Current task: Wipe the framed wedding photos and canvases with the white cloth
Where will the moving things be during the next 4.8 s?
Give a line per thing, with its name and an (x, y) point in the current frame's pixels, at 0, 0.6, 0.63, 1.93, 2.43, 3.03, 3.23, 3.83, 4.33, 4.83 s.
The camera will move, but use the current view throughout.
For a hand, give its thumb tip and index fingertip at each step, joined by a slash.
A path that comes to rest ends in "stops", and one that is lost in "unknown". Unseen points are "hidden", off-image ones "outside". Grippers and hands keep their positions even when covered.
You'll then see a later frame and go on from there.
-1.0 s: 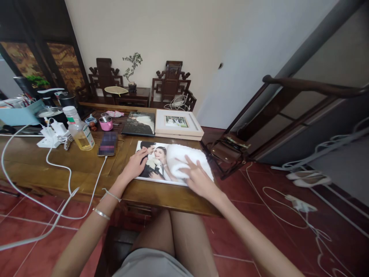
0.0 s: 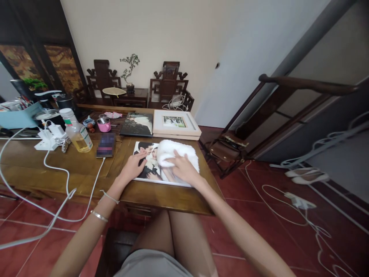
white fluffy cloth: (178, 156) (170, 145) (174, 145) (189, 183) (179, 147) (171, 149) (166, 144) (187, 164) (174, 173) (164, 158)
left hand: (147, 160)/(151, 154) (147, 159)/(150, 154) (147, 159)/(150, 154) (144, 158)/(150, 151) (145, 158)/(149, 152) (145, 158)/(150, 152) (145, 158)/(150, 151) (145, 159)/(150, 152) (145, 158)/(150, 152) (141, 151)/(144, 146)
right hand: (174, 169)/(161, 162) (170, 153)/(159, 150) (174, 153)/(163, 150) (206, 211)/(180, 206) (181, 158)/(169, 153) (172, 161)/(160, 156) (164, 155)/(153, 150) (189, 179)/(175, 171) (180, 196)/(160, 191) (161, 173)/(149, 167)

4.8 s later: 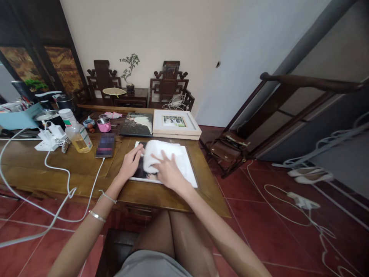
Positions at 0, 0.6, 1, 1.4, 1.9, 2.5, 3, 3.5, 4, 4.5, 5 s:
white fluffy cloth: (164, 158) (183, 156) (148, 142) (183, 149) (181, 157) (185, 177) (185, 158) (181, 149) (188, 177) (179, 145) (186, 183)
left hand: (141, 151)/(144, 146) (146, 160)/(151, 154) (146, 159)/(152, 157) (146, 159)/(149, 152) stops
right hand: (161, 173)/(149, 168) (182, 168)/(169, 161) (147, 151)/(137, 149) (185, 162)/(174, 157) (185, 173)/(170, 167) (196, 201)/(173, 195) (187, 174)/(172, 167) (184, 161)/(171, 157) (196, 200)/(175, 194) (180, 155)/(169, 150) (196, 210)/(172, 203)

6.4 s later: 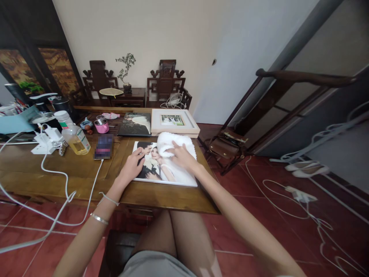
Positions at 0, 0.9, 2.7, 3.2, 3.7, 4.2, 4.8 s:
white fluffy cloth: (175, 146) (163, 149) (149, 142) (180, 145) (181, 170) (180, 149) (180, 155)
right hand: (175, 158)/(164, 153) (163, 162)/(150, 158) (144, 148)/(139, 148) (178, 153)/(171, 152) (191, 192)/(178, 191) (179, 159)/(173, 157) (182, 166)/(175, 164)

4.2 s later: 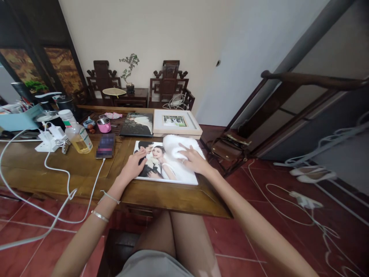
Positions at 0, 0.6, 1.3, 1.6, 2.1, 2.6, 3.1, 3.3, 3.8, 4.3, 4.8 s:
white fluffy cloth: (182, 150) (182, 155) (184, 174) (177, 144) (183, 179) (175, 149) (178, 159) (171, 143) (172, 177) (165, 152) (187, 156)
right hand: (181, 159)/(175, 157) (184, 167)/(176, 165) (202, 193)/(177, 192) (181, 156)/(166, 153) (199, 201)/(176, 199) (179, 164)/(164, 160) (184, 175)/(167, 171) (170, 155)/(159, 150) (182, 198)/(160, 194) (166, 166)/(153, 161) (184, 169)/(172, 162)

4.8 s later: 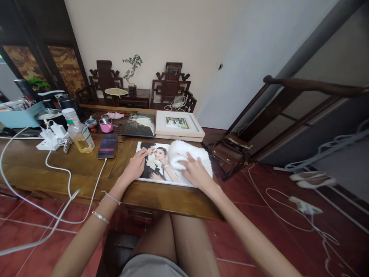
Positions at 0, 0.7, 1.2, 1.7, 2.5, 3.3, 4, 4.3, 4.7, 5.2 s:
white fluffy cloth: (189, 158) (192, 169) (151, 144) (191, 171) (189, 167) (181, 172) (172, 157) (175, 176) (166, 145) (187, 167)
right hand: (187, 171)/(174, 164) (198, 190)/(177, 183) (151, 152)/(140, 151) (200, 191)/(179, 184) (196, 188)/(176, 182) (186, 192)/(167, 186) (171, 172)/(158, 165) (181, 197)/(163, 190) (163, 158)/(153, 153) (194, 186)/(176, 180)

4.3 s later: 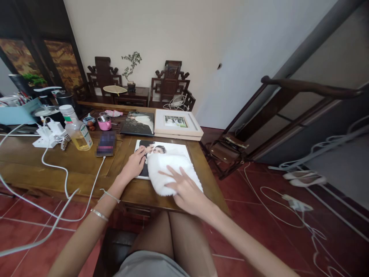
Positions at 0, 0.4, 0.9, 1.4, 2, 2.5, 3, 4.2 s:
white fluffy cloth: (173, 174) (164, 143) (186, 165) (159, 167) (175, 145) (178, 145) (185, 185) (186, 150)
left hand: (145, 157)/(149, 150) (145, 156)/(149, 150) (144, 157)/(150, 150) (142, 149)/(145, 145) (146, 158)/(152, 153) stops
right hand: (179, 194)/(161, 188) (162, 156)/(152, 151) (191, 184)/(175, 178) (163, 185)/(146, 182) (174, 155)/(161, 152) (180, 153)/(168, 150) (201, 210)/(178, 206) (188, 162)/(176, 158)

